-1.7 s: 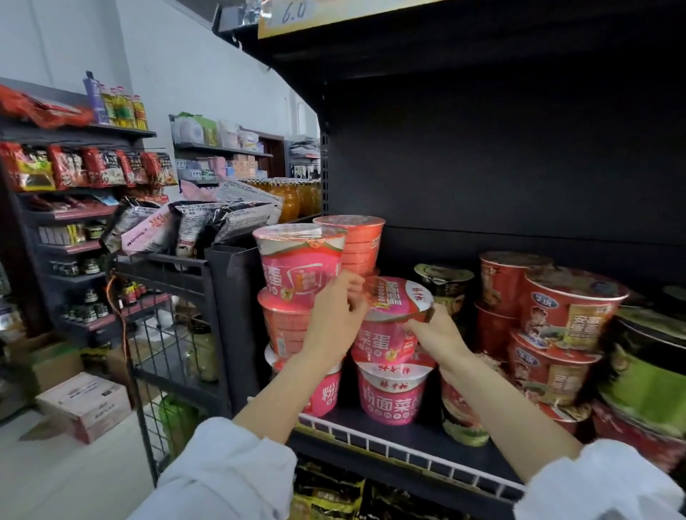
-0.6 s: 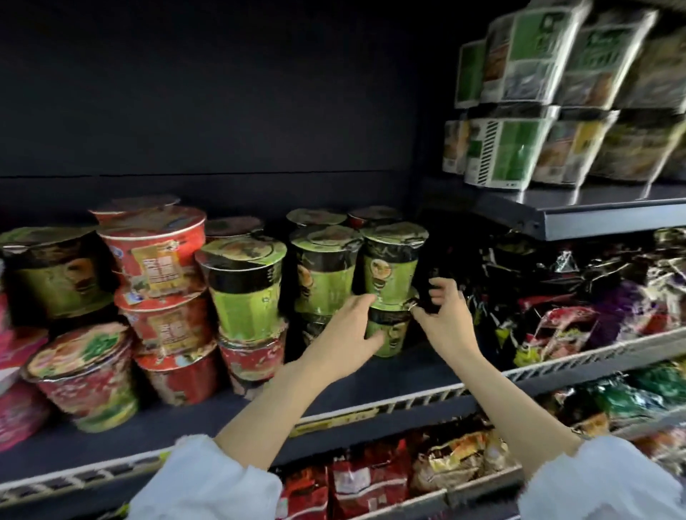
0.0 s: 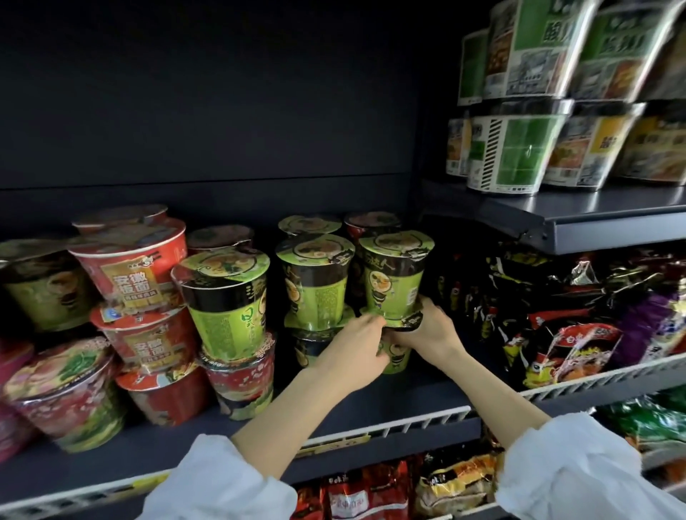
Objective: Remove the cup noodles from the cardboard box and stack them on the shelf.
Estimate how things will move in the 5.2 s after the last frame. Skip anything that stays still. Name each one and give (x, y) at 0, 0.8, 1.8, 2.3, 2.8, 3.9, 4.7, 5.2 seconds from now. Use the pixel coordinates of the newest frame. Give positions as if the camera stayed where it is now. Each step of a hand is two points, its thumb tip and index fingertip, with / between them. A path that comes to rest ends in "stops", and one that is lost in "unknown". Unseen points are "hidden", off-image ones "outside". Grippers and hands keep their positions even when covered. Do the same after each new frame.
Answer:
green and black noodle cup: (393, 274) (447, 277) stops
green and black noodle cup: (394, 345) (425, 350) (431, 348) stops
red floral noodle cup: (372, 225) (372, 225) (385, 235) (390, 239) (399, 238) (404, 232) (392, 227) (392, 227)
left hand: (383, 343)/(385, 317) (384, 312)/(380, 292) unknown
right hand: (375, 337)/(405, 302) (424, 337)/(427, 319) unknown

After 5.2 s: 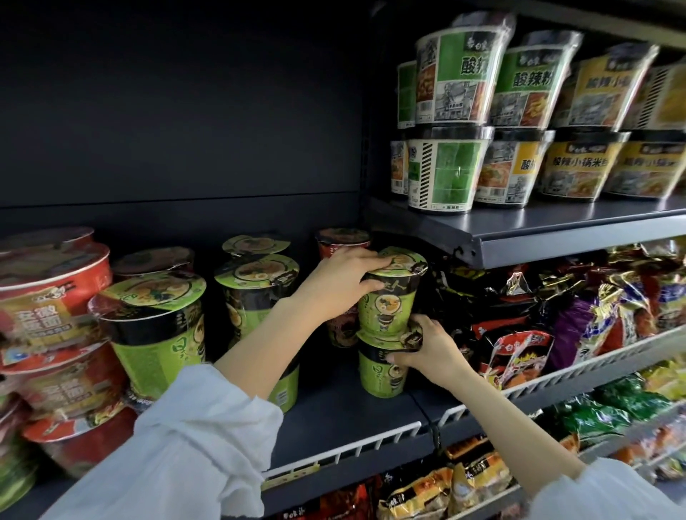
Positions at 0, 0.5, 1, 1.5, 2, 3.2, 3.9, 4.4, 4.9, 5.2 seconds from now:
green and black noodle cup: (390, 292) (378, 285) (386, 289) stops
green and black noodle cup: (384, 366) (373, 356) (383, 360) (379, 362) (385, 363) (309, 373) stops
green and black noodle cup: (257, 294) (257, 294) (257, 294) (257, 294) (257, 294) (257, 294) (269, 310) (325, 312) (318, 313) (319, 312)
green and black noodle cup: (283, 388) (283, 388) (283, 388) (283, 388) (283, 388) (283, 388) (279, 384) (325, 388) (316, 384) (312, 387)
left hand: (382, 280)/(391, 251) (373, 272)/(375, 248) (393, 268)/(387, 246) (385, 271)/(386, 250) (377, 274)/(382, 251) (313, 263)/(321, 234) (273, 301)/(272, 259) (307, 298)/(323, 272) (300, 299)/(320, 266) (304, 297)/(318, 263)
right hand: (385, 354)/(409, 313) (381, 350)/(392, 312) (377, 348)/(404, 313) (387, 356)/(401, 317) (386, 349)/(397, 313) (339, 328)/(350, 301) (256, 372)/(302, 319) (317, 372)/(348, 334) (324, 366)/(338, 328) (284, 366)/(344, 344)

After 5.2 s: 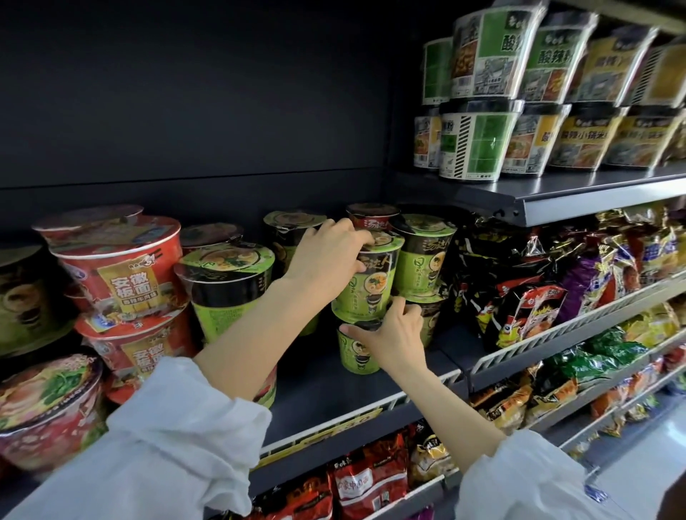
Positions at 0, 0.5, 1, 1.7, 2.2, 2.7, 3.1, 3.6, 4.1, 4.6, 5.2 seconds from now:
green and black noodle cup: (360, 346) (365, 337) (367, 340) (366, 327) stops
green and black noodle cup: (289, 236) (289, 236) (289, 236) (300, 249) (306, 247) (308, 245) (313, 244) (298, 242) (306, 246) (293, 240) (292, 235)
green and black noodle cup: (308, 325) hidden hidden (289, 311) (294, 306) (302, 296) (310, 294) (303, 294) (309, 299) (304, 297) (302, 292)
left hand: (366, 259)/(374, 229) (364, 248)/(369, 223) (377, 245)/(377, 225) (286, 226)/(296, 204) (289, 229)/(308, 216) (276, 224)/(301, 215) (295, 228)/(310, 215) (272, 203)/(288, 212) (294, 228)/(310, 218) (275, 208)/(291, 217) (274, 211)/(288, 215)
right hand: (341, 326)/(389, 306) (379, 320)/(389, 295) (373, 311)/(394, 304) (306, 314)/(292, 288) (307, 303)/(305, 297) (299, 304)/(298, 297) (304, 301)/(299, 288) (299, 307)/(296, 292) (313, 338)/(317, 325) (315, 313)/(311, 305) (306, 320)/(307, 304)

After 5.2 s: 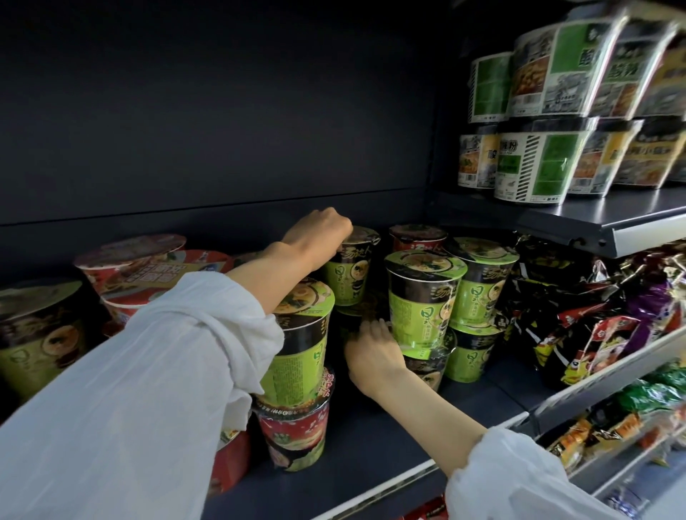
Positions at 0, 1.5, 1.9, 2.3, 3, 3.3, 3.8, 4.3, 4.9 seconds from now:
green and black noodle cup: (349, 325) (356, 328) (360, 338) (360, 338) hidden hidden hidden hidden hidden
green and black noodle cup: (296, 343) (296, 343) (296, 343) (299, 349) (370, 337) (368, 336) (364, 330) (357, 341) (361, 338)
red floral noodle cup: (295, 431) (295, 431) (295, 431) (302, 426) (362, 417) stops
left hand: (321, 239)/(335, 243) (336, 263)/(363, 245) (324, 265)/(335, 256) (351, 307)/(341, 285) (370, 346)/(371, 274) (354, 342)/(365, 273) (341, 428)/(323, 335) (330, 413)/(339, 352) (330, 399)/(340, 361)
right hand: (354, 356)/(353, 336) (358, 341)/(362, 330) (323, 387)/(321, 329) (284, 428)/(325, 350) (344, 422)/(386, 354) (348, 418)/(387, 354) (329, 369)/(406, 299) (340, 334)/(373, 251) (374, 324)/(351, 302)

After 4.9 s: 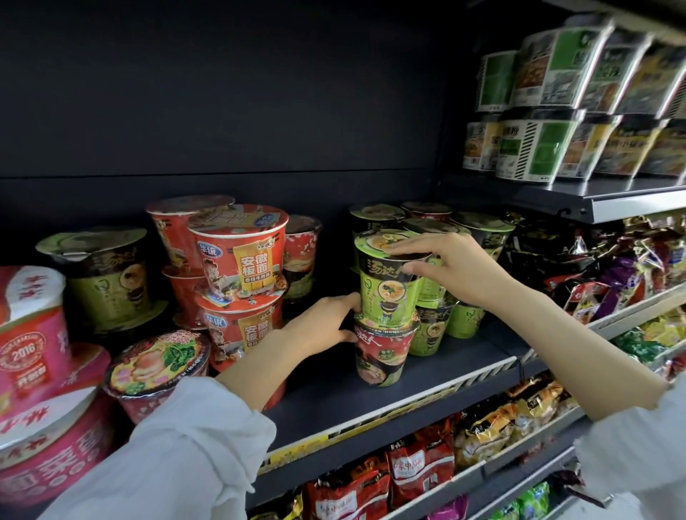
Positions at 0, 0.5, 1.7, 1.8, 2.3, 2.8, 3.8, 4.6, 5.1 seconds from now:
red floral noodle cup: (383, 353) (370, 345) (382, 337) stops
red floral noodle cup: (300, 249) (300, 249) (300, 249) (300, 249) (300, 249) (300, 249) (302, 241) (326, 240) (327, 243)
green and black noodle cup: (299, 293) (299, 293) (299, 293) (299, 293) (292, 316) (293, 311) (308, 287) (331, 302) (330, 305)
left hand: (356, 336)/(364, 307) (356, 325)/(353, 311) (313, 318)/(316, 310) (293, 321)/(300, 313) (267, 327)/(199, 269) (286, 331)/(268, 298) (322, 288)/(302, 279) (318, 298)/(311, 273) (317, 286)/(312, 279)
right hand: (403, 265)/(383, 248) (376, 265)/(383, 247) (333, 289)/(320, 276) (318, 298)/(311, 278) (275, 307)/(312, 281) (308, 306)/(314, 272) (296, 227)/(297, 226) (327, 225)/(310, 218) (335, 228)/(315, 221)

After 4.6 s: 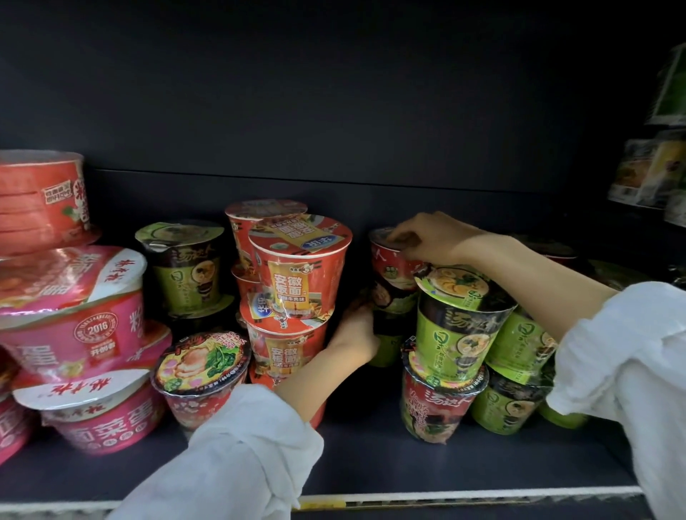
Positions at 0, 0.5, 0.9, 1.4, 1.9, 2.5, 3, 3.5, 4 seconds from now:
green and black noodle cup: (389, 338) (387, 341) (388, 344) (386, 347) (386, 349) (384, 351) (391, 346) stops
left hand: (376, 329)/(376, 299) (377, 316)/(376, 305) (366, 327)/(372, 307) (372, 312)/(369, 308) (371, 320)/(373, 320) (370, 325)/(374, 316) (373, 316)/(367, 304) (382, 317)/(380, 308) (390, 289)/(394, 276)
right hand: (400, 251)/(384, 239) (409, 257)/(388, 244) (402, 258)/(391, 247) (400, 258)/(384, 245) (401, 256)/(384, 244) (400, 261)/(383, 247) (407, 252)/(390, 244) (410, 249)/(394, 241) (404, 228)/(382, 219)

